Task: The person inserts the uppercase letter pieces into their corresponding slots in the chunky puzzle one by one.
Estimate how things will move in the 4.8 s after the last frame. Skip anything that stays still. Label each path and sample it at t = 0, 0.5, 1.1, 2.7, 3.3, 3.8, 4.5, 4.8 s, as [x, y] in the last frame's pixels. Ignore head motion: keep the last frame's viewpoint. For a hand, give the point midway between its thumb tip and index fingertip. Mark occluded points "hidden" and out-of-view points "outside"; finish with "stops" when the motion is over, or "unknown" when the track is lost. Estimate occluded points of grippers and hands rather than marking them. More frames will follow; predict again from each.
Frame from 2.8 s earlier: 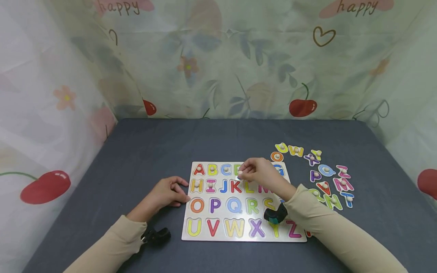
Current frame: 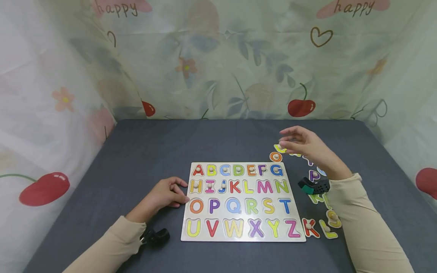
red letter K piece: [310, 228] [310, 228] [309, 227] [291, 205] [249, 186] [235, 184] stops
right hand: [278, 139] [291, 158] [302, 218] [288, 202] [248, 185] [233, 181] [231, 186] [231, 185]

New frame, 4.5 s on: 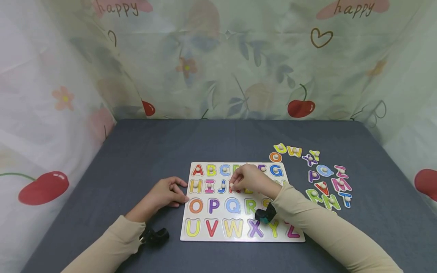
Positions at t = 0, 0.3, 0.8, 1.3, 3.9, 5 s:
yellow-green letter L piece: [327, 231] [327, 231] [327, 231] [327, 231] [333, 229] [257, 185]
right hand: [231, 185] [231, 185] [231, 185] [257, 157] [327, 226] [254, 183]

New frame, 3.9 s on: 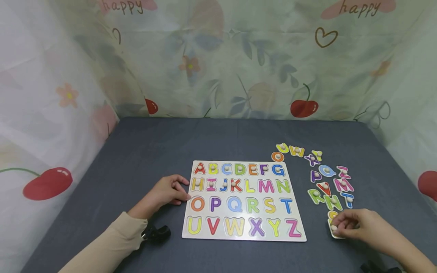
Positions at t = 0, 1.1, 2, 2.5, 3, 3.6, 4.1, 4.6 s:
yellow-green letter L piece: [335, 230] [259, 184] [250, 186] stops
right hand: [329, 226] [256, 182] [247, 185] [246, 185] [246, 182] [304, 145] [336, 165] [337, 183]

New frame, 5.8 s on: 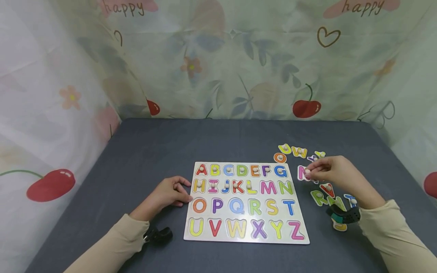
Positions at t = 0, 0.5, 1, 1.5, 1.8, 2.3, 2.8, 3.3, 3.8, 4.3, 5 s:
pink letter M piece: [305, 173] [272, 183] [268, 187] stops
right hand: [302, 173] [271, 182] [267, 185] [265, 185] [265, 185] [269, 180] [311, 158] [328, 180] [331, 197] [330, 202] [330, 196]

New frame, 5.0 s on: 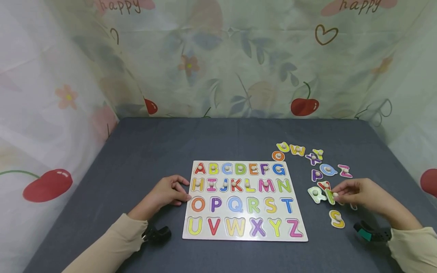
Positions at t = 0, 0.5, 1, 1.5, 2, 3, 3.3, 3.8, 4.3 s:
green letter N piece: [333, 196] [313, 177] [287, 180] [283, 185] stops
right hand: [328, 194] [309, 176] [284, 178] [279, 183] [279, 184] [297, 164] [287, 152] [276, 152] [276, 155]

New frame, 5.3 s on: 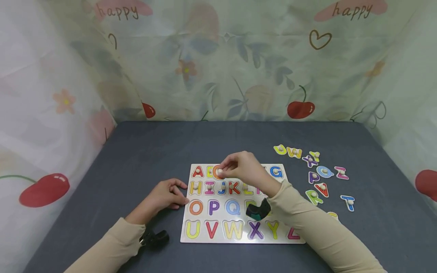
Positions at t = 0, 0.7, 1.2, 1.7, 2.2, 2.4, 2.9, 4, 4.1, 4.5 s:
orange letter O piece: [219, 172] [195, 206] stops
right hand: [220, 171] [198, 203] [195, 206] [196, 206] [195, 206] [196, 204] [235, 171] [309, 172] stops

